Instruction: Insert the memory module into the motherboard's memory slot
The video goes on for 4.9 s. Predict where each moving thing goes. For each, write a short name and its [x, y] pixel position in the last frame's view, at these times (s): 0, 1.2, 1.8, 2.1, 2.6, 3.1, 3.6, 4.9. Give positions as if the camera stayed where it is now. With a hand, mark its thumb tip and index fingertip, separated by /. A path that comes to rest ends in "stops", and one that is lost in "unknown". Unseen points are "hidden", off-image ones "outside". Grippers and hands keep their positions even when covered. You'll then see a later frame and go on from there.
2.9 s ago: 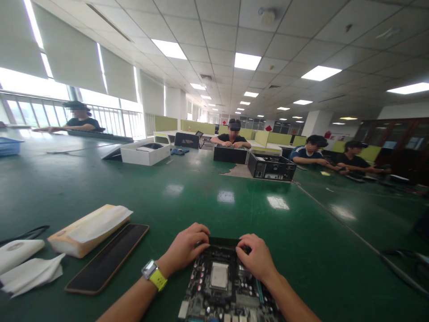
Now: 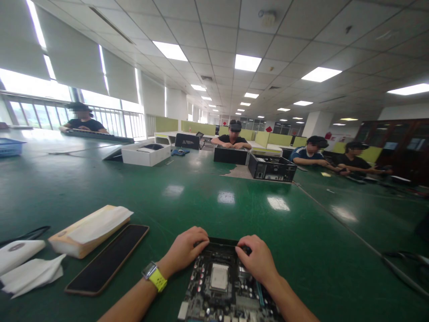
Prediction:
left hand: [211, 240]/[212, 245] [210, 246]/[212, 248] [211, 245]/[212, 246] [211, 245]/[211, 247] [211, 244]/[212, 247] [211, 246]/[213, 247] [212, 247]/[218, 228] [214, 239]/[217, 231]
right hand: [241, 246]/[240, 249] [241, 246]/[240, 249] [240, 247]/[240, 251] [241, 247]/[240, 250] [241, 246]/[239, 248] [241, 246]/[239, 247] outside/[164, 314] [268, 239]/[266, 229]

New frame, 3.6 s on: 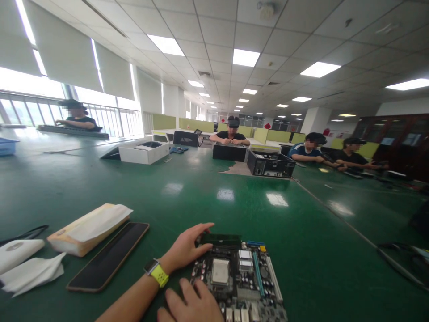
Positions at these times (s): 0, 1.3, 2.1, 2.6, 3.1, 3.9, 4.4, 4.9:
left hand: [213, 243]/[218, 224] [214, 235]/[217, 227] [206, 241]/[208, 240] [211, 237]/[210, 240] [211, 236]/[214, 237] [209, 237]/[210, 239] stops
right hand: [164, 319]/[167, 308] [268, 234]/[266, 225] [233, 241]/[230, 238] [235, 235]/[229, 236] [235, 236]/[229, 237] [237, 244]/[232, 244] [240, 239]/[234, 237] [239, 237]/[233, 237]

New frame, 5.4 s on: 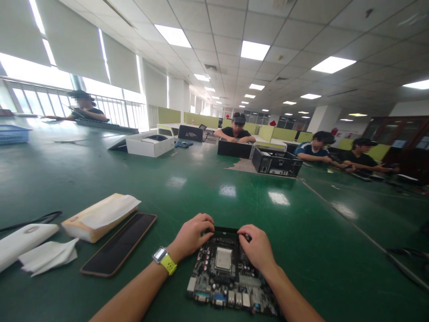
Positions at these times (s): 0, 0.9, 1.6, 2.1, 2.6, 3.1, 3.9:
computer motherboard: [233, 272] [233, 272] [233, 272] [233, 272] [233, 272] [236, 269] [307, 225]
left hand: [214, 232]/[216, 233] [213, 231]/[215, 226] [207, 226]/[215, 228] [208, 229]/[217, 230] [215, 232]/[217, 232] [210, 218]/[212, 217] [207, 218]/[210, 216]
right hand: [245, 233]/[239, 235] [247, 233]/[243, 237] [246, 231]/[243, 237] [246, 231]/[245, 237] [248, 234]/[244, 238] [211, 259]/[212, 246] [290, 223]/[290, 228]

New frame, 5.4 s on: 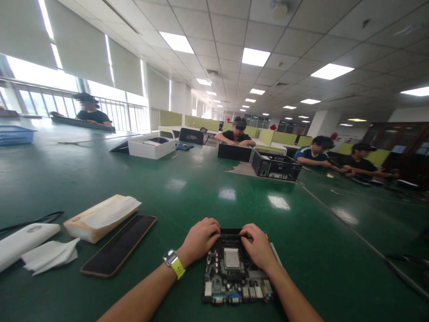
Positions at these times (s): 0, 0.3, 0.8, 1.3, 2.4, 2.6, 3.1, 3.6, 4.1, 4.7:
computer motherboard: [240, 268] [240, 268] [240, 268] [240, 268] [240, 268] [240, 268] [240, 268] [247, 264] [275, 233] [290, 223]
left hand: [223, 233]/[224, 237] [223, 233]/[224, 235] [223, 233]/[224, 234] [220, 233]/[223, 234] [219, 231]/[221, 235] [221, 231]/[223, 235] [221, 231]/[224, 230] [216, 221]/[218, 213] [211, 220]/[213, 213] [214, 223]/[217, 219]
right hand: [247, 235]/[242, 235] [248, 233]/[243, 232] [248, 232]/[244, 231] [249, 232]/[244, 231] [252, 231]/[247, 230] [253, 232]/[246, 231] [252, 231]/[246, 230] [210, 290]/[208, 273] [250, 234]/[252, 237] [269, 225]/[271, 232]

